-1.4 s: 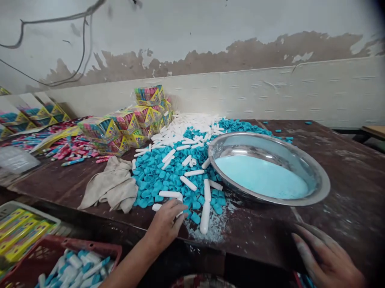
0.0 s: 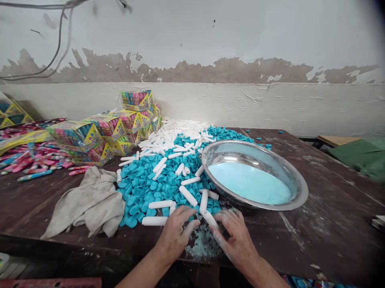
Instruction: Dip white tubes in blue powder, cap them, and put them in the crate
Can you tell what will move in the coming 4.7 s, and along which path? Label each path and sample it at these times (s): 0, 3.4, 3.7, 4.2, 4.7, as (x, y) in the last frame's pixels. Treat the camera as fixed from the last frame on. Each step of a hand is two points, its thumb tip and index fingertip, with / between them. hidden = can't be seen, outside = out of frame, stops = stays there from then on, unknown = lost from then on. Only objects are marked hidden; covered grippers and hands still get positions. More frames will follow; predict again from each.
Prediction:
white tube: (209, 219) (186, 228) (185, 229) stops
left hand: (197, 220)/(201, 213) (189, 229)/(194, 227) (187, 231)/(193, 228) (186, 233)/(193, 229) (185, 233)/(190, 227)

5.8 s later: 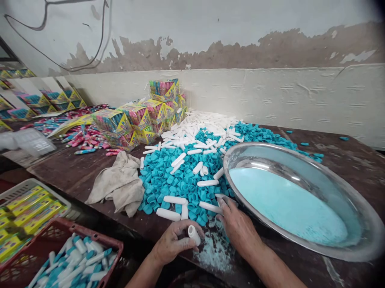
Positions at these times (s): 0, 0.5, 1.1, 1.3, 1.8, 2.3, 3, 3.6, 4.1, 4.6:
white tube: (194, 235) (195, 238) (242, 235) (325, 218) (327, 224) hidden hidden hidden (280, 205) (295, 198)
white tube: (211, 207) (215, 222) stops
left hand: (198, 242)/(203, 236) (199, 246)/(203, 238) (225, 230)/(223, 206) (241, 199)/(230, 194) (253, 214)/(247, 206) (250, 223)/(243, 208) (256, 226)/(244, 204) (256, 225)/(243, 204) (258, 210)/(251, 197) (261, 200)/(250, 216)
right hand: (224, 215)/(218, 203) (215, 235)/(208, 225) (249, 241)/(240, 232) (325, 225)/(311, 218) (330, 223)/(316, 216) (288, 218)/(278, 222) (292, 220)/(281, 224) (291, 220)/(284, 224) (286, 211)/(281, 208) (300, 201)/(298, 200)

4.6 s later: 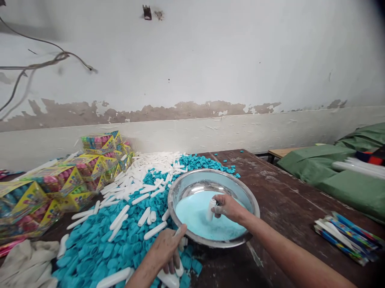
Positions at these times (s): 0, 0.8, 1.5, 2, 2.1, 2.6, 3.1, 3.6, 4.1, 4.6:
white tube: (212, 209) (192, 226) outside outside outside outside outside outside outside outside
blue cap: hidden hidden hidden hidden hidden hidden (185, 264) (191, 262) (193, 270) (187, 279)
left hand: (188, 222)/(185, 243) (195, 222)/(202, 224) outside outside outside outside outside outside outside outside
right hand: (214, 210)/(214, 209) (224, 217)/(214, 212) (184, 275)/(179, 286) (192, 277)/(178, 276) (190, 278)/(179, 273) (192, 264)/(188, 257) (189, 270)/(182, 260) (197, 284)/(191, 274) (197, 277)/(194, 263) (192, 284)/(189, 275)

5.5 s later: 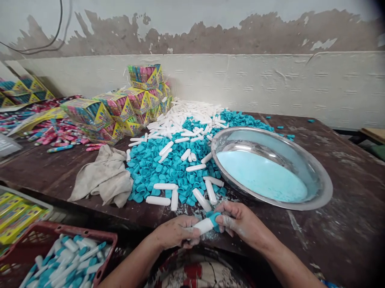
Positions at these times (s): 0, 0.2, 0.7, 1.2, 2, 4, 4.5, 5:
white tube: (203, 226) (205, 223) (209, 215) (189, 213) (221, 225) hidden hidden hidden
white tube: (158, 201) (158, 201) (158, 201) (158, 201) (158, 201) (160, 204) (213, 215) (251, 172)
blue cap: (215, 219) (216, 218) (218, 213) (199, 207) (240, 225) hidden hidden hidden
left hand: (202, 232)/(199, 236) (209, 231)/(202, 237) (212, 220)/(204, 217) (197, 215)/(188, 219) (227, 233)/(218, 230) (150, 208)/(155, 204) (211, 220)/(218, 211) (235, 173)/(217, 162)
right hand: (214, 217)/(217, 221) (215, 219)/(219, 221) (217, 214)/(221, 216) (229, 235)/(215, 229) (257, 225)/(254, 227) unknown

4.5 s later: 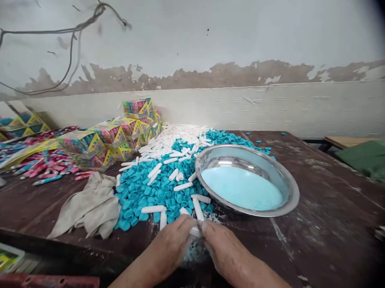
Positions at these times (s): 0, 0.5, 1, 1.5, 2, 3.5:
white tube: (196, 232) (233, 185) (226, 190) (225, 187) hidden (203, 186)
left hand: (192, 236)/(199, 227) (213, 187)/(201, 179) (214, 186)/(203, 179) (215, 187)/(204, 178) (215, 187)/(204, 179) (205, 192)/(208, 191)
right hand: (204, 237)/(195, 234) (240, 184)/(235, 186) (233, 192)/(226, 193) (230, 193)/(226, 196) (231, 195)/(231, 197) (255, 199)/(249, 197)

